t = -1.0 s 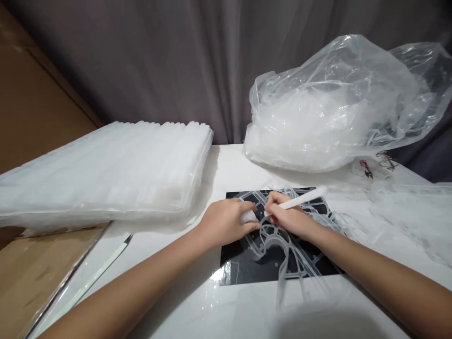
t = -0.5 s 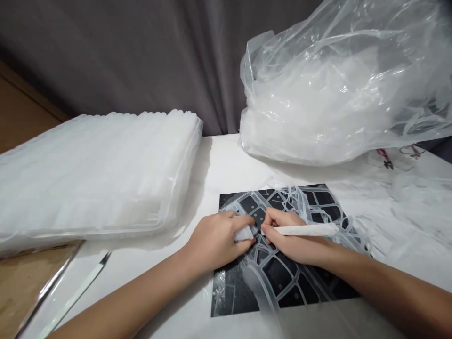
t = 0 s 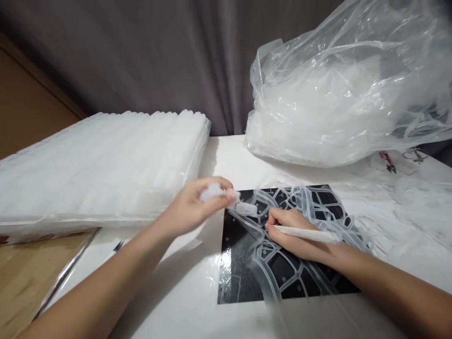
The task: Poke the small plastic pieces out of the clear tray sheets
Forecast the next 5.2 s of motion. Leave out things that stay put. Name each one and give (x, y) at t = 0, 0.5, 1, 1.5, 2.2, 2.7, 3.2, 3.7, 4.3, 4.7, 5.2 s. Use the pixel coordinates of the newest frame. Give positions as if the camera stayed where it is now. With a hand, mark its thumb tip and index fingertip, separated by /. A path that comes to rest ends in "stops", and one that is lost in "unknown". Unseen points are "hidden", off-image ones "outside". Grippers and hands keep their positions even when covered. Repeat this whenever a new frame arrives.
white craft knife: (304, 234) (318, 227) (326, 267) (289, 203) (284, 215) (339, 241) (371, 302) (301, 316) (380, 293) (297, 234) (299, 243)
bunch of small clear plastic pieces: (218, 194) (226, 210) (228, 214) (223, 200) (232, 204) (217, 208) (189, 284) (242, 275) (291, 223) (272, 213) (270, 234)
left hand: (238, 197)/(236, 201) (242, 222)/(242, 212) (246, 230)/(247, 209) (231, 204)/(231, 202) (243, 204)/(243, 205) (237, 218)/(238, 212) unknown
right hand: (270, 227)/(274, 234) (257, 200)/(258, 214) (250, 231)/(265, 225) (257, 204)/(264, 213) (258, 209)/(262, 217) (272, 192)/(262, 210) (287, 236)/(276, 246) (235, 322)/(254, 248) (246, 252)/(284, 215) (266, 224)/(276, 209) (264, 248)/(273, 221)

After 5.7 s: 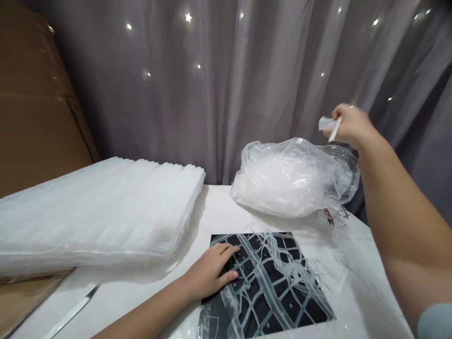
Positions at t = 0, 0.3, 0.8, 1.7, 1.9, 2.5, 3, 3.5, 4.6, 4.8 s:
white craft knife: (335, 128) (298, 137) (313, 210) (406, 293) outside outside outside outside (281, 261) (272, 247)
clear plastic tray sheet lattice: (268, 281) (268, 281) (268, 281) (411, 272) hidden hidden hidden hidden hidden hidden
left hand: (237, 271)/(243, 249) (233, 270)/(237, 247) (226, 254)/(214, 231) (253, 320)/(229, 265) (288, 283)/(262, 253) (242, 259)/(230, 239) (300, 242)/(296, 230) (320, 246)/(316, 234) (231, 214)/(224, 205) (242, 218)/(240, 209)
right hand: (324, 136)/(331, 131) (291, 150)/(294, 143) (278, 228)/(284, 215) (397, 273)/(387, 263) outside outside/(259, 338) outside/(306, 321) (341, 322)/(342, 301) (273, 249)/(273, 239) (269, 237)/(271, 230)

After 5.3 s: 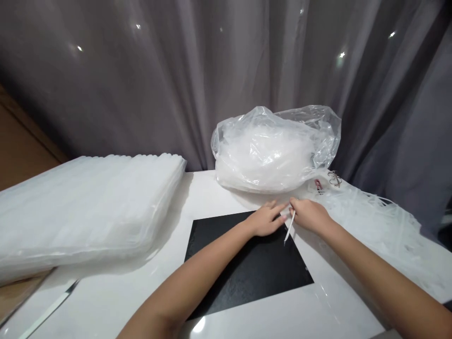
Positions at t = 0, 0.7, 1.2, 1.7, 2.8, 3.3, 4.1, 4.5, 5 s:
white craft knife: (290, 226) (365, 223) (410, 234) (370, 225) outside outside outside outside (358, 249)
pile of clear plastic scrap strips: (378, 231) (359, 227) (372, 227) (381, 244) outside outside stops
left hand: (285, 218)/(285, 203) (283, 209)/(270, 194) (330, 200)/(313, 181) (366, 208)/(351, 207) outside (401, 278)/(389, 264) (380, 292)/(369, 257) (427, 325)/(415, 308) outside/(385, 283)
right hand: (292, 208)/(291, 208) (355, 223)/(366, 212) (391, 233)/(408, 218) (366, 223)/(374, 211) outside outside/(438, 306) outside (435, 313)/(444, 316) (344, 237)/(335, 221)

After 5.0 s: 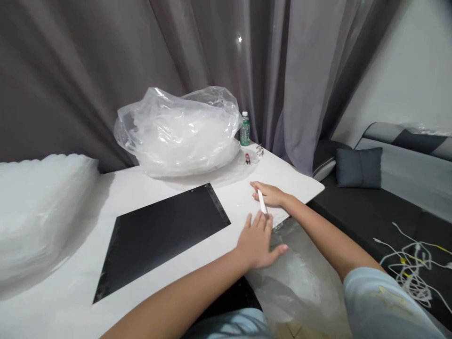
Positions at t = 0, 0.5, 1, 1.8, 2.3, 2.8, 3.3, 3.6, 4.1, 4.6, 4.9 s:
white craft knife: (262, 202) (328, 272) (278, 213) (303, 222) (273, 194) (301, 252) (255, 211) (232, 204) (252, 190) (273, 203) (257, 196)
left hand: (288, 247)/(272, 216) (274, 230)/(271, 230) (281, 234)/(269, 208) (284, 230)/(288, 220) (292, 244)/(282, 213) (289, 261)/(297, 248) (209, 189)/(192, 182) (225, 196)/(225, 185) (234, 196)/(222, 184) (255, 220)/(258, 219) (245, 185)/(237, 174)
right hand: (252, 196)/(248, 187) (301, 240)/(308, 244) (268, 203)/(262, 193) (292, 204)/(297, 207) (268, 186)/(263, 179) (288, 234)/(274, 221) (248, 203)/(242, 188) (227, 197)/(222, 188) (250, 184)/(248, 178) (264, 191)/(266, 194) (253, 188)/(248, 180)

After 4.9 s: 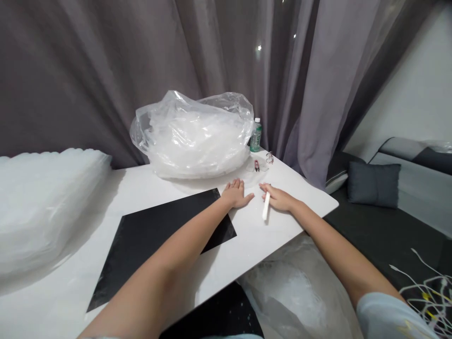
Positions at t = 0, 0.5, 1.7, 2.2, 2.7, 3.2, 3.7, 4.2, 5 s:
white craft knife: (266, 205) (288, 247) (261, 193) (288, 217) (274, 222) (305, 243) (296, 282) (331, 306) (338, 261)
left hand: (254, 193)/(247, 179) (251, 207)/(257, 203) (241, 190)/(231, 179) (244, 204)/(248, 201) (262, 220)/(258, 199) (254, 214)/(253, 194) (280, 240)/(266, 212) (339, 315)/(321, 267) (310, 294)/(305, 246)
right hand: (263, 196)/(258, 188) (276, 227)/(273, 228) (260, 186)/(259, 182) (275, 200)/(278, 204) (266, 209)/(259, 198) (294, 224)/(296, 225) (289, 263)/(277, 236) (325, 273)/(328, 276) (326, 237)/(327, 239)

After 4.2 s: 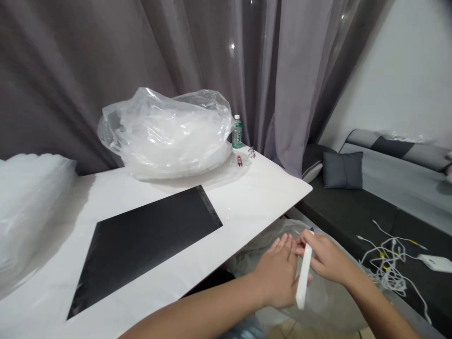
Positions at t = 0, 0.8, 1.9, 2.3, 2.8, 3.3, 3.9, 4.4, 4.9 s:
white craft knife: (304, 273) (309, 237) (271, 208) (269, 238) (256, 194) (305, 252) (301, 258) outside (256, 333)
left hand: (310, 279)/(297, 245) (288, 267)/(284, 229) (311, 305)/(312, 283) (227, 196)/(226, 195) (274, 235)/(276, 214) (234, 209)/(230, 197) (268, 335)/(267, 338) (241, 318)/(249, 302) (241, 297)/(238, 298)
right hand: (299, 248)/(302, 249) (300, 219)/(301, 220) (264, 197)/(257, 189) (254, 223)/(245, 219) (248, 188)/(245, 184) (278, 234)/(279, 238) (278, 226)/(289, 235) outside (238, 312)/(240, 320)

